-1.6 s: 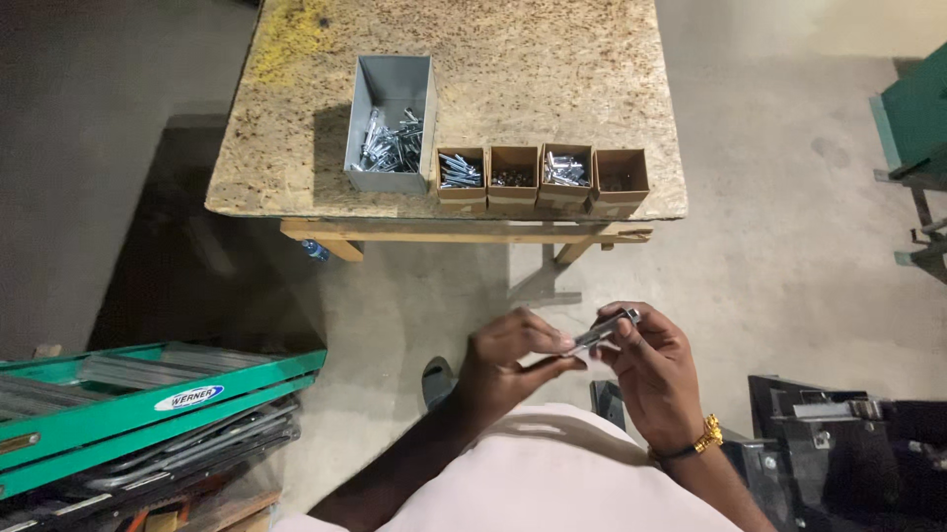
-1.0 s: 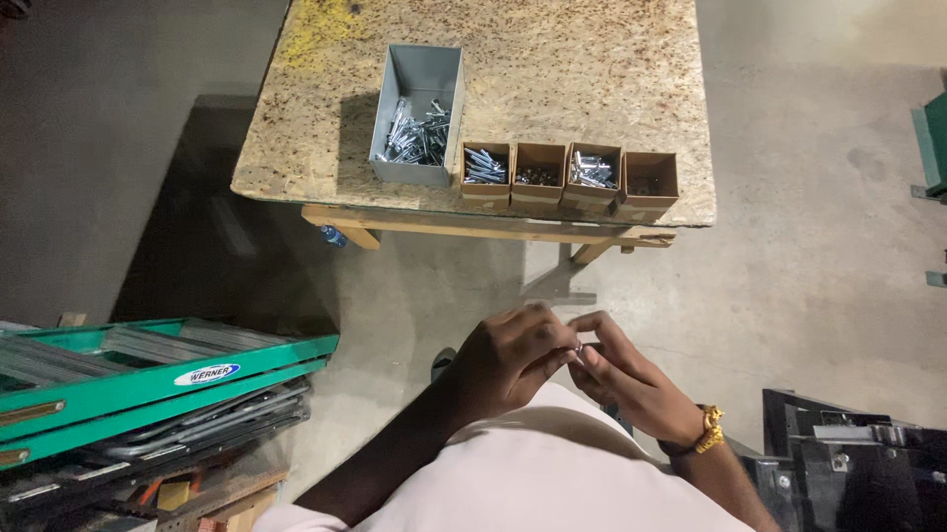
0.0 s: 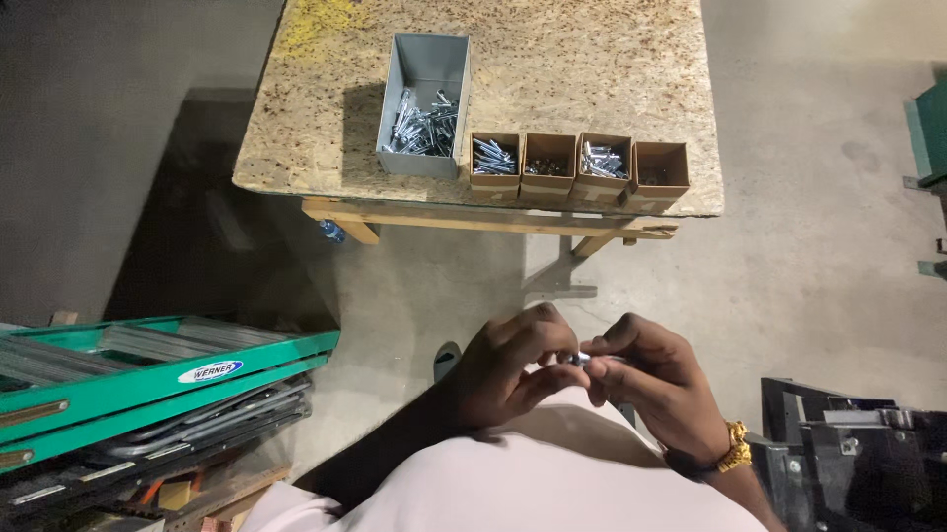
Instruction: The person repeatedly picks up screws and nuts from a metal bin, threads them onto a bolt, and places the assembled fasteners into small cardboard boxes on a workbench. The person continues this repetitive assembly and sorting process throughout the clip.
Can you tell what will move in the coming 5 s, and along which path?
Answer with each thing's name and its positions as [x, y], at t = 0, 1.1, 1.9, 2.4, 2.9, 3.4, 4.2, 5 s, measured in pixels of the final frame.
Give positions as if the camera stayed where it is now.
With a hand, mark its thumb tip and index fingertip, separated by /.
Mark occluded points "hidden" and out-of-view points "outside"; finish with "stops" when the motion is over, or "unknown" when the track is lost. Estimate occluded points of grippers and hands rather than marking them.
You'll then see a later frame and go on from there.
steel anchor bolt: [587, 359] [608, 376] [573, 392] [495, 400] [509, 388] [522, 391] [568, 379] [693, 400]
left hand: [579, 384]/[567, 355] [590, 390]/[588, 373] [548, 414]/[549, 393] [464, 387]/[428, 405] [469, 388]/[467, 376] [483, 381]/[469, 393] [535, 356]/[533, 356] [558, 159]/[545, 141]
right hand: [595, 365]/[593, 361] [610, 374]/[627, 381] [578, 395]/[571, 376] [458, 418]/[481, 384] [480, 399]/[497, 374] [489, 403]/[510, 376] [538, 376]/[555, 359] [662, 393]/[676, 369]

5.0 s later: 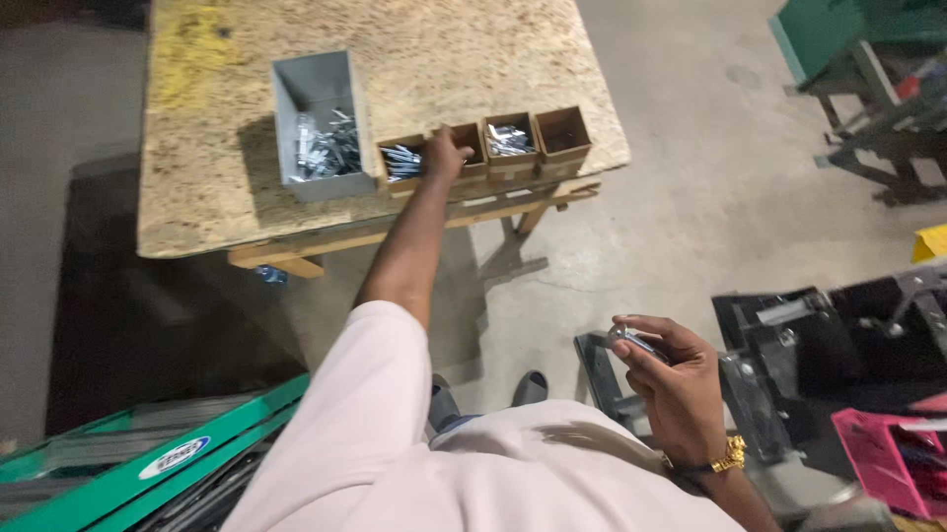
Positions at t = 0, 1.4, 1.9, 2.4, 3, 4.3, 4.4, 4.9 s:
steel anchor bolt: [639, 343] [683, 343] [585, 277] [526, 270] [530, 262] [404, 160] hidden hidden
steel anchor sleeve: hidden hidden hidden hidden [551, 235] [589, 218] [565, 190] hidden
left hand: [472, 149]/[455, 135] [582, 140]/[568, 113] [583, 285]/[576, 253] [523, 251]/[516, 248] [531, 280]/[513, 273] [416, 168]/[398, 161] [420, 183]/[410, 177] [398, 256]/[394, 253]
right hand: [611, 344]/[618, 319] [694, 358]/[695, 347] [602, 283]/[588, 278] [535, 271]/[522, 273] [556, 235]/[543, 228] [581, 235]/[592, 223] [555, 201]/[566, 183] [518, 124]/[517, 128]

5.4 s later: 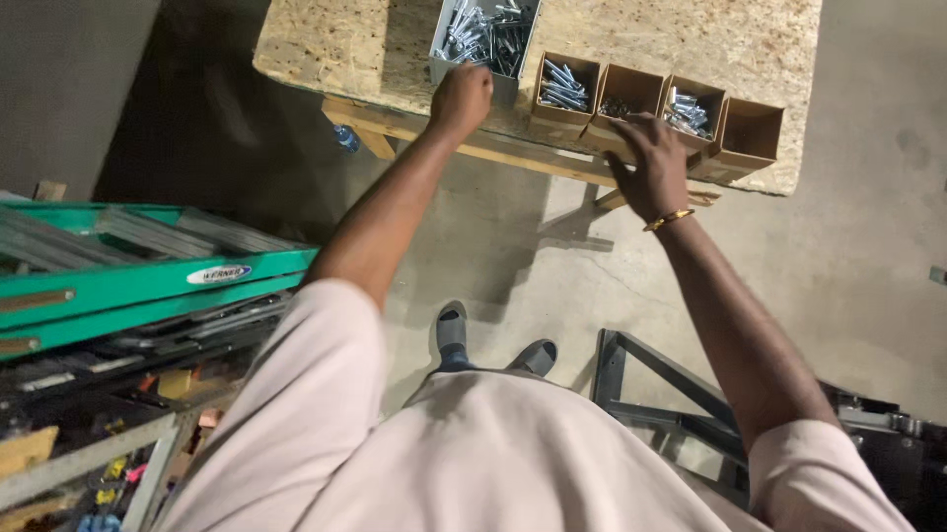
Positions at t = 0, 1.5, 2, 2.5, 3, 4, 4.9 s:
steel anchor bolt: hidden [572, 132] [597, 344] [622, 311] [616, 327] [612, 345] [613, 342]
left hand: [483, 83]/[485, 97] [539, 141]/[530, 120] [559, 353]/[566, 324] [580, 314]/[596, 296] [587, 327]/[593, 325] [587, 365]/[565, 339] [588, 347]/[593, 320]
right hand: [608, 153]/[610, 119] [626, 182]/[608, 156] [622, 343]/[605, 333] [638, 311]/[626, 311] [633, 325]/[624, 322] [635, 344]/[618, 336] [633, 341]/[613, 337]

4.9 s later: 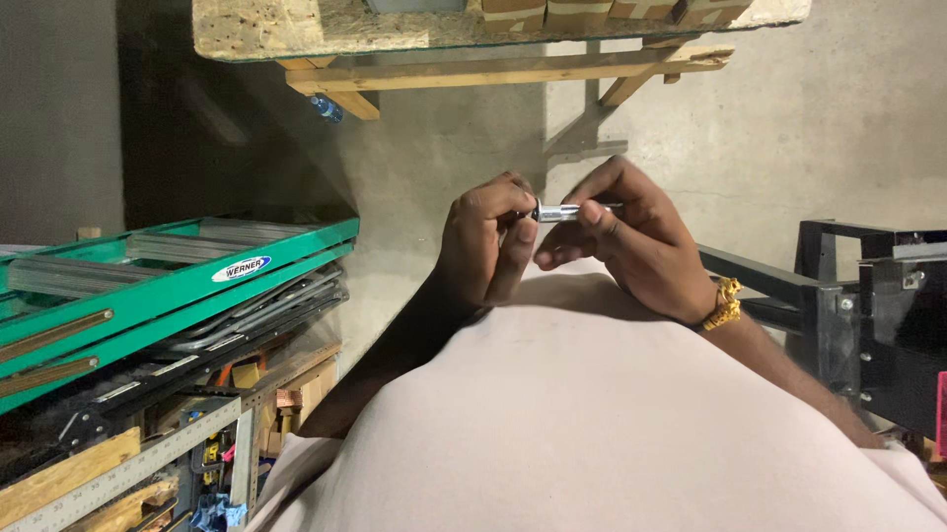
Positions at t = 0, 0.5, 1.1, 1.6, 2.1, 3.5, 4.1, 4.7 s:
steel anchor bolt: [565, 213] [550, 207] [565, 198] [563, 200] [595, 196] [820, 243] [851, 287] [774, 241]
small hex nut: [528, 213] [538, 201] [550, 187] [550, 200] [514, 121] hidden hidden hidden
left hand: [531, 220]/[537, 195] [534, 195]/[522, 190] [533, 192]/[549, 195] [552, 208]/[568, 187] [507, 126]/[516, 135] [789, 165]/[792, 164] [796, 27]/outside [720, 91]/[729, 79]
right hand: [588, 207]/[572, 211] [572, 203]/[534, 212] [554, 217]/[552, 174] [564, 203]/[556, 196] [590, 191]/[578, 190] [828, 236]/[796, 205] [866, 282]/[865, 266] [791, 215]/[768, 237]

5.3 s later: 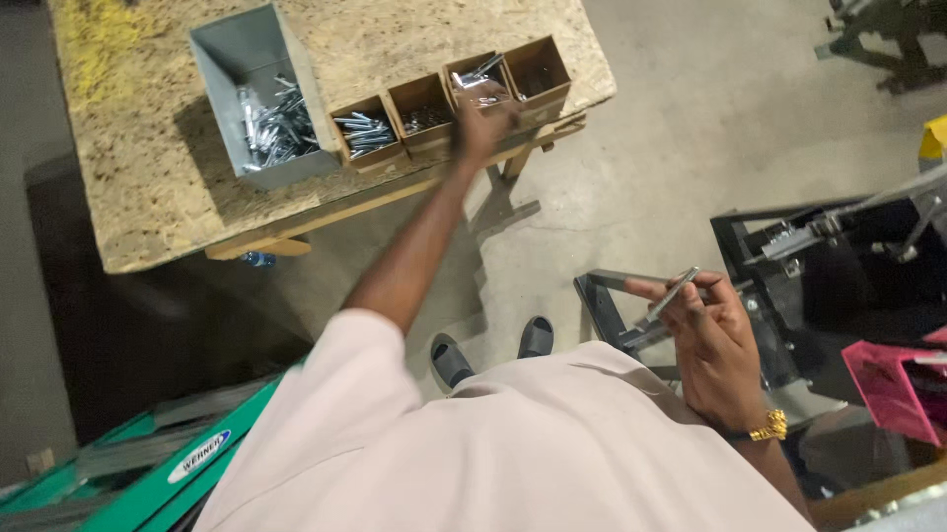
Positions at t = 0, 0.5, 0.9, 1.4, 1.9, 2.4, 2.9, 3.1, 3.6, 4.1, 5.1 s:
steel anchor bolt: [672, 294] [525, 240] [364, 137] hidden hidden hidden hidden hidden hidden hidden hidden
steel anchor bolt: hidden hidden hidden hidden hidden hidden [209, 136] [313, 216] [424, 384] [485, 373] [463, 389]
left hand: [521, 107]/[503, 94] [499, 250]/[503, 241] [357, 140]/[358, 143] [295, 142]/[305, 148] [294, 129]/[304, 136] [289, 126]/[296, 130] [182, 137]/[193, 136] [267, 234]/[277, 234] [397, 417]/[392, 403] [442, 402]/[438, 377] [463, 398]/[451, 399]
right hand: [688, 288]/[693, 294] [526, 241]/[527, 225] [497, 281]/[498, 269] [552, 308]/[548, 330] [544, 337]/[528, 359] [551, 365]/[531, 385] [509, 342]/[497, 365] [469, 330]/[462, 330] [441, 369]/[457, 376] [481, 331]/[478, 359] [463, 389]/[483, 386]

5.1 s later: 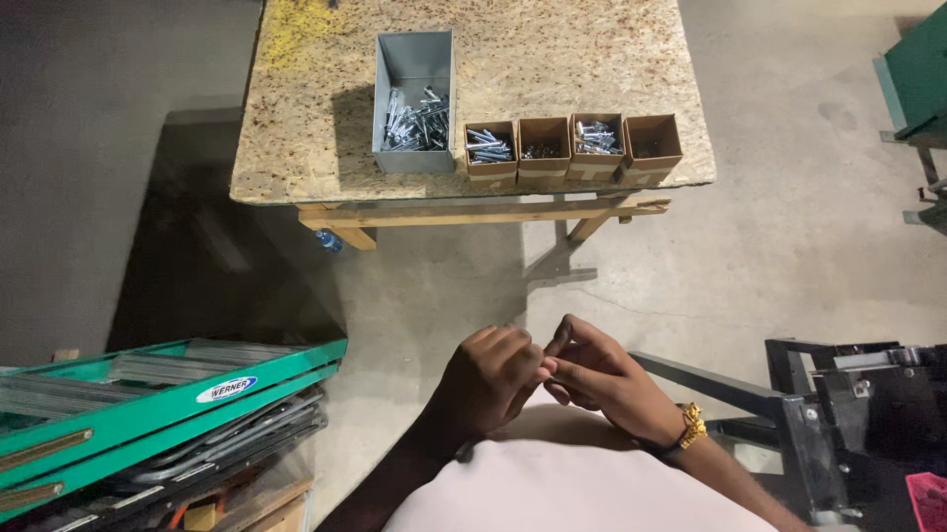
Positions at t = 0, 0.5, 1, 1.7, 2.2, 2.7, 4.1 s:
steel anchor bolt: [546, 364] [545, 361] [559, 369] [545, 357] [546, 369] [557, 364] [541, 385]
left hand: [549, 367]/[533, 369] [549, 375]/[540, 368] [542, 397]/[545, 346] [543, 362]/[549, 346] [544, 387]/[547, 357] [550, 374]/[555, 364] [533, 346]/[524, 366]
right hand: [546, 363]/[562, 369] [548, 361]/[543, 364] [553, 343]/[551, 348] [553, 356]/[545, 348] [553, 363]/[547, 361] [562, 359]/[556, 355] [544, 376]/[540, 379]

